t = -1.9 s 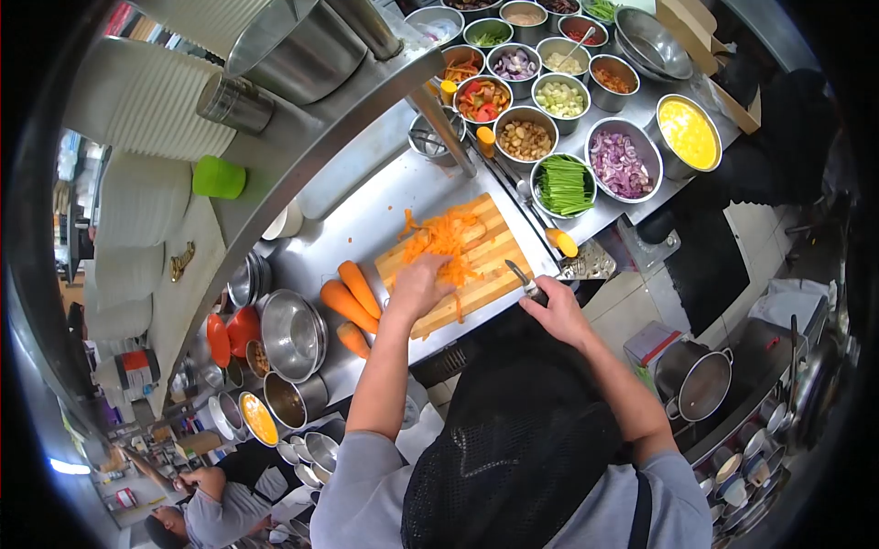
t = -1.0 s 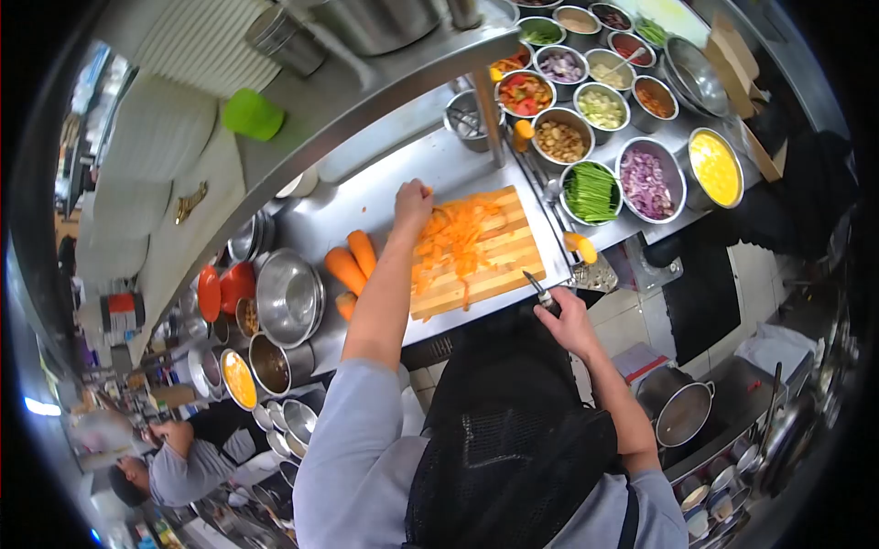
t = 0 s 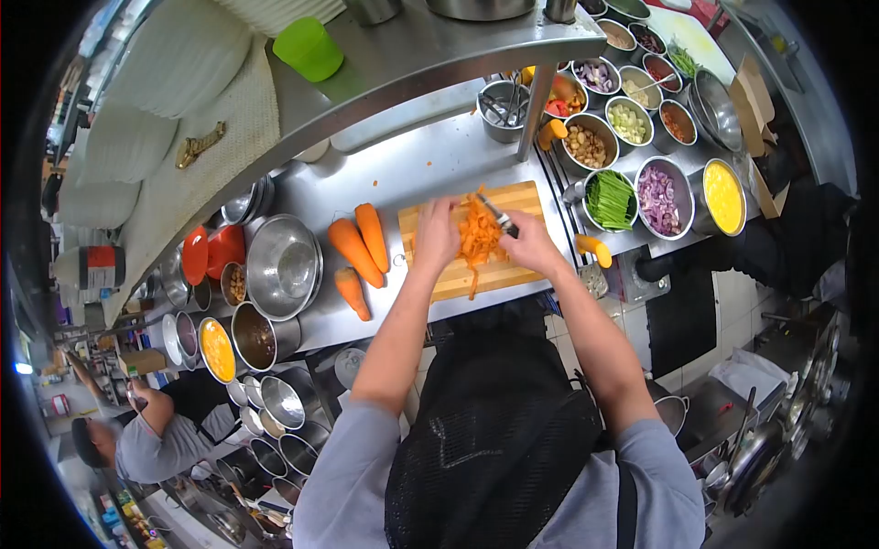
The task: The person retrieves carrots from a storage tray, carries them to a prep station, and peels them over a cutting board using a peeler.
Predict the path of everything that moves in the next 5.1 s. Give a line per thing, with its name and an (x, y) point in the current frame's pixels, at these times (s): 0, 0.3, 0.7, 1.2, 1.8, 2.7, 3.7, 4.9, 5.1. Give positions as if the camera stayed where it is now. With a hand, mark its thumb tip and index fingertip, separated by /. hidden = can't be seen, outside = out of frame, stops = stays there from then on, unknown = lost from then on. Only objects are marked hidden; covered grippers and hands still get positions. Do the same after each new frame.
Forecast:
black-handled metal peeler: (503, 220) (535, 221) (510, 208) (532, 235) (482, 238) (546, 251) (547, 245) (544, 248) (546, 236)
pile of carrot peels: (477, 233) (488, 236) (478, 237) (478, 237) (473, 236) (480, 234) (484, 235) (495, 233) (497, 234)
left hand: (448, 223)/(459, 199) (472, 215)/(487, 202) (414, 258)/(419, 231) (416, 279)/(415, 260) (419, 307)/(413, 310) (427, 269)/(426, 257) (482, 207)/(494, 202) (481, 243)/(482, 217) (476, 236)/(488, 220)
right hand: (500, 243)/(496, 230) (531, 238)/(531, 219) (510, 223)/(512, 207) (521, 250)/(527, 239) (488, 253)/(493, 242) (540, 268)/(548, 257) (541, 262)/(547, 247) (539, 265)/(543, 250) (534, 251)/(541, 228)

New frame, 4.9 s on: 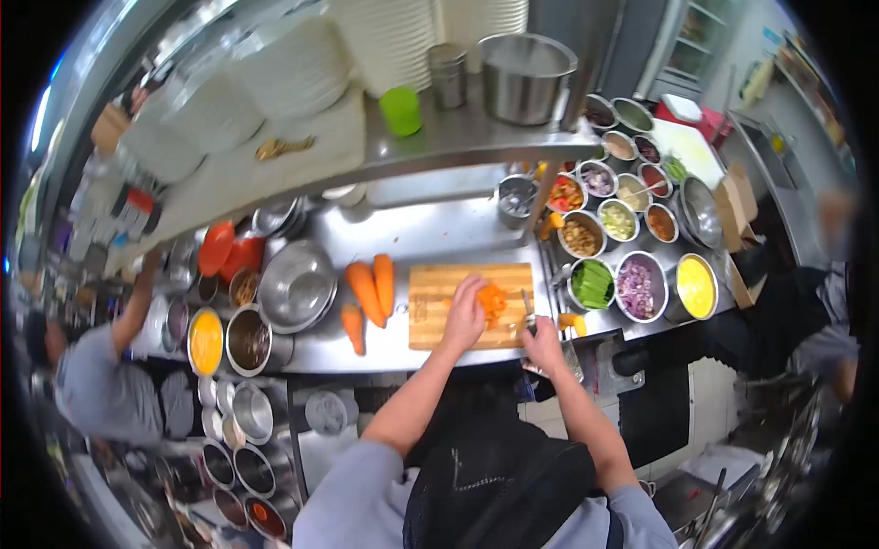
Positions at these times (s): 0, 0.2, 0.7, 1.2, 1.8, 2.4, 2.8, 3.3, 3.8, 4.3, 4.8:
black-handled metal peeler: (530, 318) (534, 304) (513, 364) (444, 330) (470, 328) (414, 342) (414, 340) (461, 321) (412, 329) (460, 317) (460, 316)
large thick carrot: (364, 291) (364, 291) (372, 303) (366, 299) (416, 315) stops
left hand: (479, 302)/(483, 281) (477, 293)/(489, 280) (370, 278)/(361, 256) (376, 291)/(366, 261) (393, 314)/(395, 310) (390, 315)/(414, 329) (388, 312)/(413, 325) (386, 313)/(410, 322) (382, 307)/(408, 315) (376, 311)/(398, 317) (384, 314)/(403, 317)
right hand: (524, 332)/(529, 320) (522, 314)/(531, 298) (496, 383)/(510, 364) (439, 343)/(453, 329) (467, 348)/(480, 326) (424, 358)/(423, 336) (421, 356)/(417, 334) (469, 334)/(468, 317) (422, 347)/(420, 323) (465, 330)/(467, 313) (465, 328)/(466, 311)

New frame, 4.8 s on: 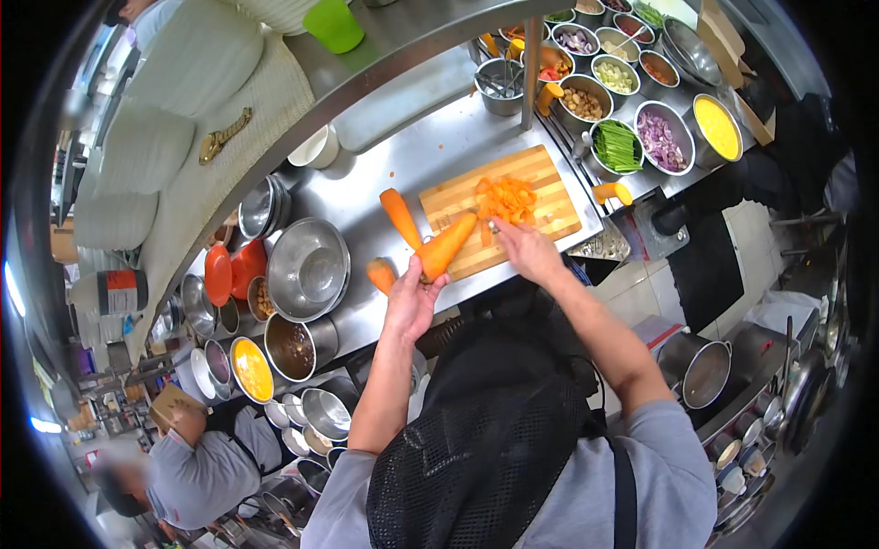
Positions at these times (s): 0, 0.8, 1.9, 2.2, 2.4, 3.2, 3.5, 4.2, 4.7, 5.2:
black-handled metal peeler: (492, 225) (509, 211) (465, 247) (516, 216) (473, 242) (500, 223) (463, 239) (503, 221) (508, 220) (503, 213)
large thick carrot: (445, 247) (447, 243) (447, 243) (448, 242) stops
left hand: (411, 256)/(432, 251) (423, 249)/(436, 249) (429, 253)/(430, 251) (431, 251)/(423, 247) (430, 250)/(426, 247) (437, 248)/(422, 242) (437, 246)/(421, 237) (430, 254)/(414, 245) stops
right hand: (502, 236)/(496, 218) (518, 228)/(516, 214) (478, 263)/(471, 245) (523, 226)/(519, 212) (489, 259)/(481, 242) (508, 235)/(506, 226) (480, 259)/(474, 237) (512, 235)/(510, 219) stops

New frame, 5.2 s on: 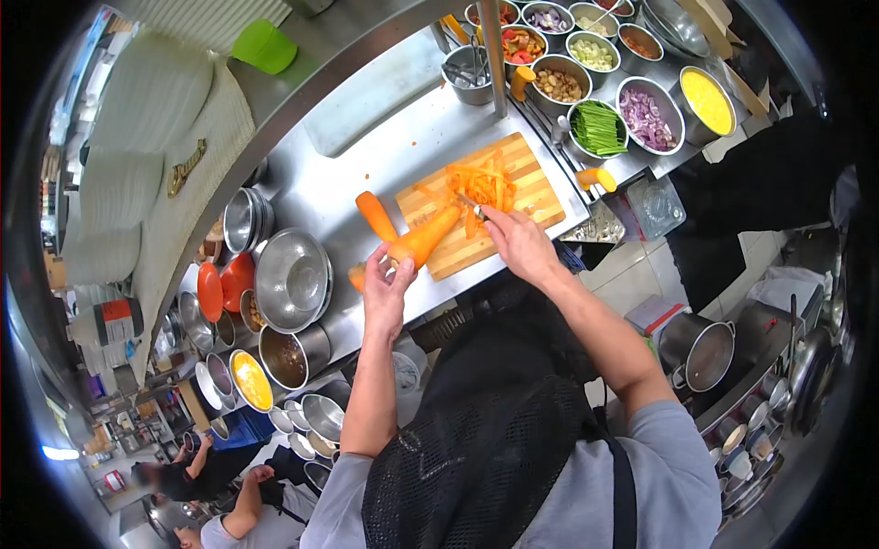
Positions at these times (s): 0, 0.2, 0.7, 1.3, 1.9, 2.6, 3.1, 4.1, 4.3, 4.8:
black-handled metal peeler: (478, 210) (435, 238) (419, 253) (473, 221) (473, 214) (426, 254) (453, 238) (442, 241) (475, 222) (476, 223)
right hand: (489, 230)/(487, 212) (453, 257)/(445, 235) (440, 272)/(432, 252) (481, 233)/(478, 219) (484, 232)/(481, 216) (447, 274)/(440, 256) (464, 260)/(457, 244) (459, 260)/(453, 237) (485, 234)/(480, 219) (488, 235)/(484, 222)

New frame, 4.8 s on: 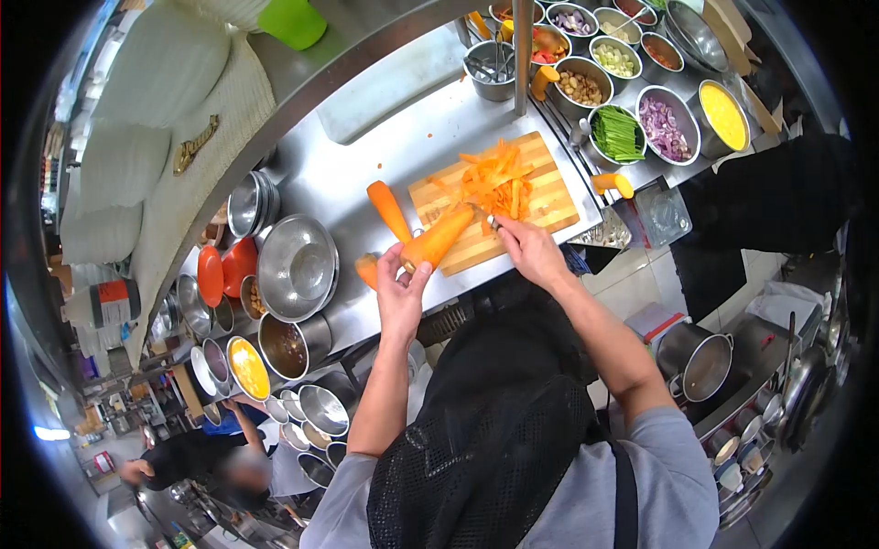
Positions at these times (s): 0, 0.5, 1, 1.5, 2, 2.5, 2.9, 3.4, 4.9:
black-handled metal peeler: (492, 220) (491, 216) (491, 217) (492, 223) (468, 231) (453, 239) (467, 231) (487, 214) (498, 213)
left hand: (426, 262)/(400, 244) (430, 265)/(403, 245) (428, 266)/(401, 247) (422, 263)/(398, 243) (419, 259)/(401, 248) (423, 258)/(407, 245) (423, 259)/(404, 247) (424, 266)/(398, 249) (435, 242)/(414, 224)
right hand: (503, 233)/(499, 220) (501, 230)/(499, 217) (500, 229)/(498, 217) (503, 235)/(500, 224) (481, 252)/(477, 232) (473, 256)/(467, 235) (481, 249)/(478, 230) (498, 229)/(496, 213) (513, 230)/(512, 211)

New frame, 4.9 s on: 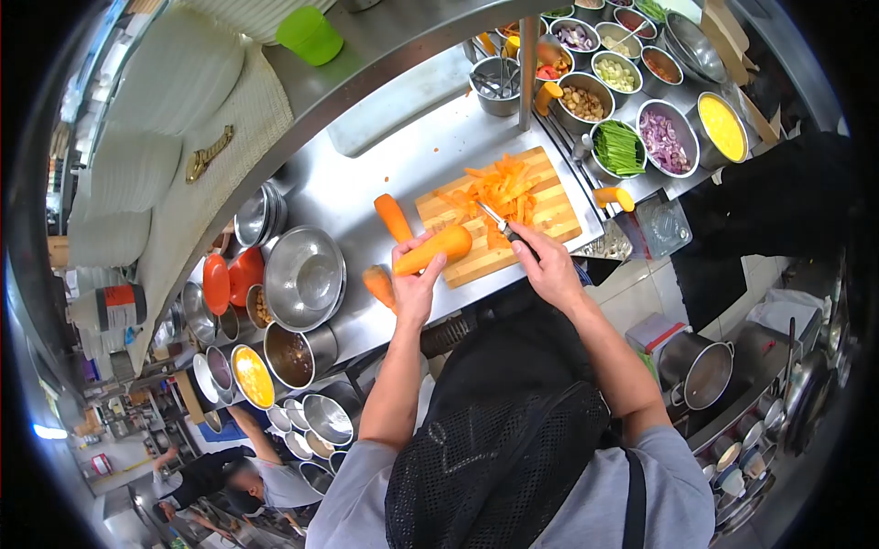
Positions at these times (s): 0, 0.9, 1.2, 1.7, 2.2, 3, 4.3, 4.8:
black-handled metal peeler: (504, 226) (480, 241) (465, 251) (486, 240) (483, 230) (483, 223) (490, 225) (479, 245)
large thick carrot: (435, 250) (443, 258) (445, 257) (450, 258) (454, 260) (447, 253) (450, 257) (450, 262)
left hand: (442, 255)/(422, 237) (450, 271)/(427, 256) (452, 272)/(431, 253) (454, 281)/(430, 252) (455, 285)/(433, 251) (453, 269)/(435, 257) (455, 282)/(433, 250) (444, 284)/(436, 249)
right hand: (518, 243)/(517, 224) (493, 257)/(486, 239) (488, 257)/(481, 238) (496, 250)/(491, 235) (495, 242)/(488, 227) (496, 243)/(491, 227) (501, 234)/(499, 223) (496, 236)/(488, 224)

